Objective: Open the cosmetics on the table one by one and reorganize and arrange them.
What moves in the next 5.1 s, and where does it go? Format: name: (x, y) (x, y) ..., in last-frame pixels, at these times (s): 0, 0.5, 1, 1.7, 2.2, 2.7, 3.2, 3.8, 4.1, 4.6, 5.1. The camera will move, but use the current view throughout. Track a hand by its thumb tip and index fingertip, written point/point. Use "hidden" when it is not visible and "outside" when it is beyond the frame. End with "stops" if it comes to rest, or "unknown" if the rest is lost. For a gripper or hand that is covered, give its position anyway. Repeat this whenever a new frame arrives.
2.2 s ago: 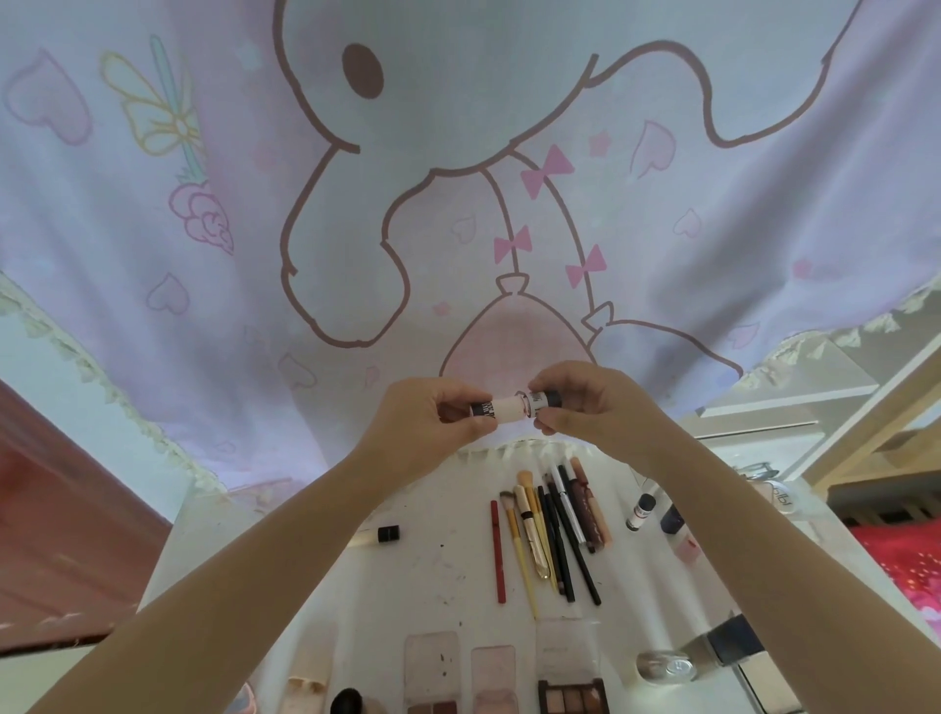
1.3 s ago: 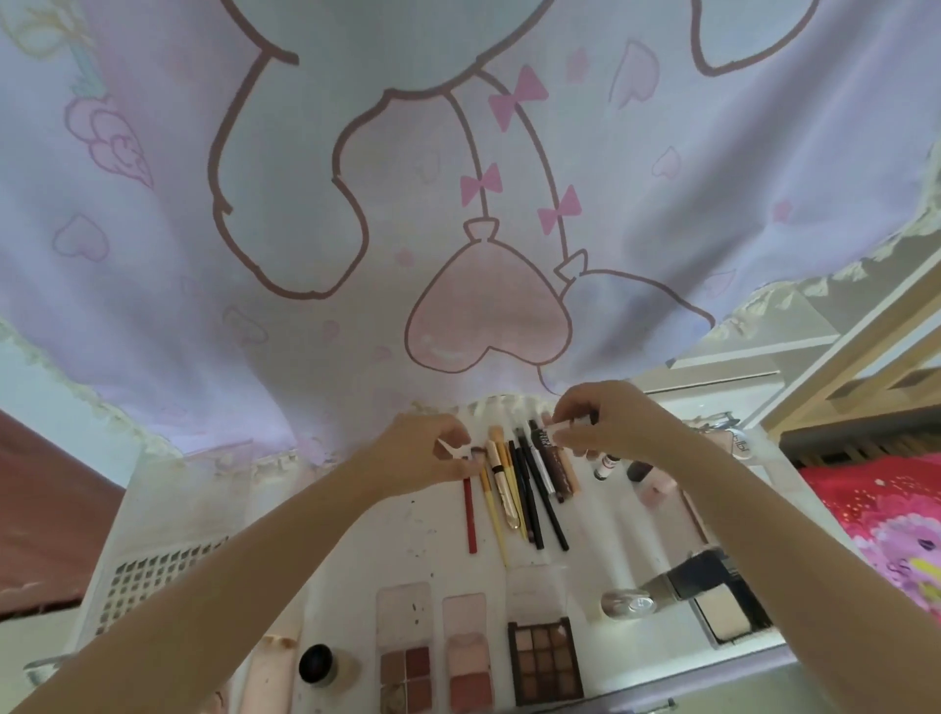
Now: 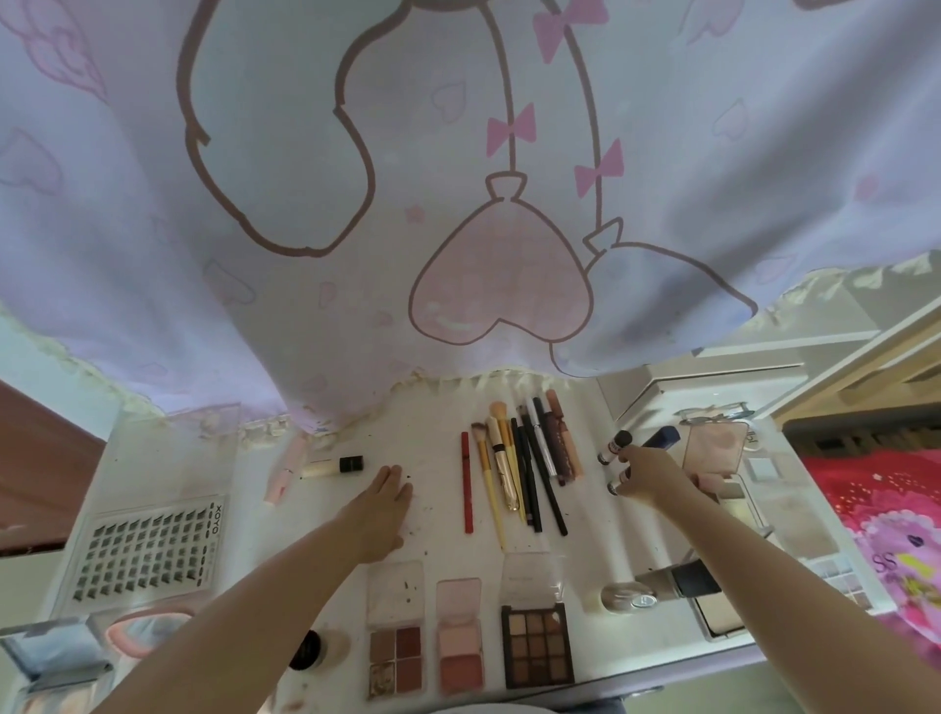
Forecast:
small pink bottle: hidden (681, 480) (687, 468) (665, 467) stops
beige concealer tube with black cap: (332, 467) (332, 467) (332, 467) (332, 467) (332, 467) (332, 467) (361, 474) (496, 390) (598, 343) (649, 333) (552, 305)
left hand: (401, 528)/(405, 469) (463, 525)/(445, 457) (459, 535)/(445, 462) (462, 530)/(444, 468) (462, 530)/(445, 468) (405, 477)/(400, 430) (349, 474)/(356, 458) (486, 373)/(469, 411) (565, 297)/(568, 356) (597, 290)/(618, 346) (549, 260)/(548, 348)
right hand: (622, 478)/(620, 462) (702, 494)/(707, 466) (682, 468)/(681, 453) (663, 465)/(663, 456) (649, 450)/(681, 425) (493, 454)/(485, 439) (440, 521)/(429, 496) (523, 342)/(528, 401) (639, 301)/(662, 368) (710, 275)/(737, 355) (571, 216)/(628, 315)

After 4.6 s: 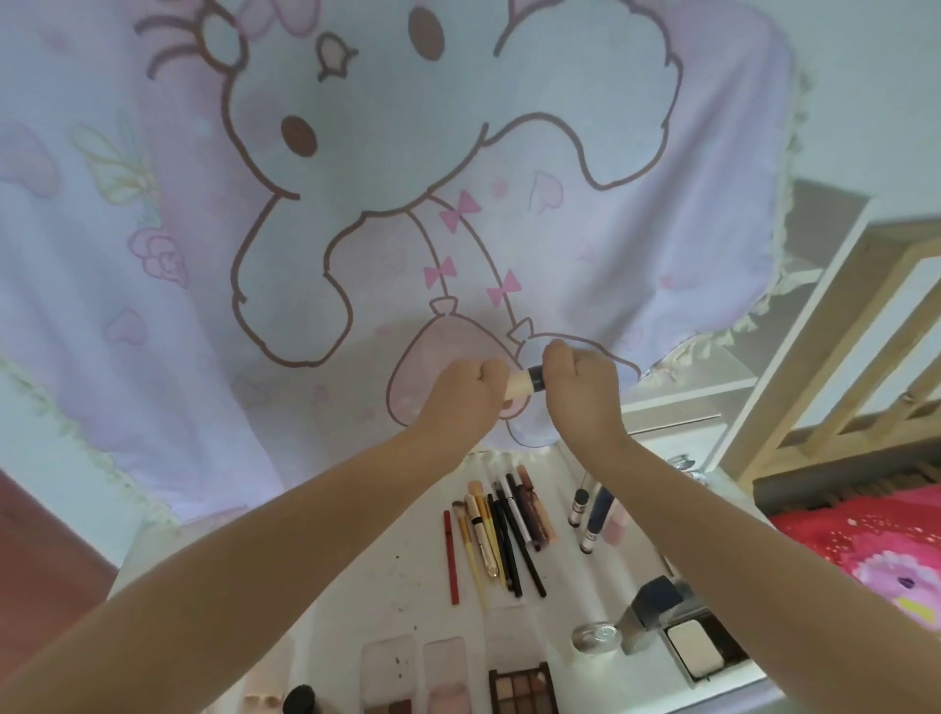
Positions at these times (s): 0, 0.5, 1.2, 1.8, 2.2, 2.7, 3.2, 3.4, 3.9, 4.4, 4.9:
beige concealer tube with black cap: (522, 383) (450, 369) (442, 371) (511, 376) (538, 367) (568, 425) (646, 533) (642, 542) (630, 548) (620, 548) (609, 547)
left hand: (487, 361)/(502, 392) (442, 343)/(445, 392) (417, 356)/(421, 399) (490, 358)/(499, 396) (519, 355)/(535, 386) (553, 408)/(559, 441) (482, 543)/(467, 546) (437, 586)/(415, 584) (440, 602)/(393, 569) (370, 583)/(360, 578) (288, 575)/(266, 569)
right hand: (552, 343)/(562, 384) (452, 318)/(490, 367) (463, 371)/(446, 351) (528, 361)/(528, 366) (560, 373)/(548, 339) (579, 425)/(576, 414) (644, 522)/(640, 519) (637, 535)/(636, 533) (622, 544)/(612, 529) (540, 517)/(531, 498) (396, 602)/(387, 572)

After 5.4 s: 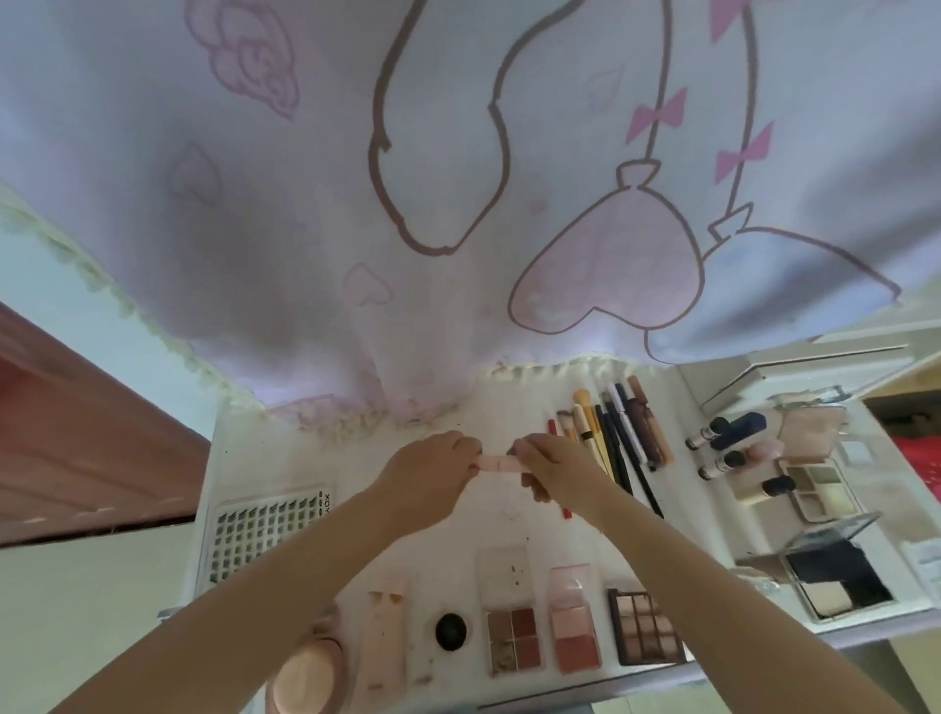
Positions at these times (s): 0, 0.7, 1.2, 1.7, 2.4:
slim pink cosmetic tube: (497, 462) (505, 431) (546, 461) (591, 503) (715, 495)
left hand: (476, 453)/(476, 446) (495, 423)/(479, 456) (526, 456)/(516, 495) (594, 496)/(595, 513) (517, 463)/(488, 436)
right hand: (510, 441)/(502, 461) (726, 352)/(714, 402) (586, 402)/(584, 456) (601, 514)/(592, 507) (732, 501)/(733, 505)

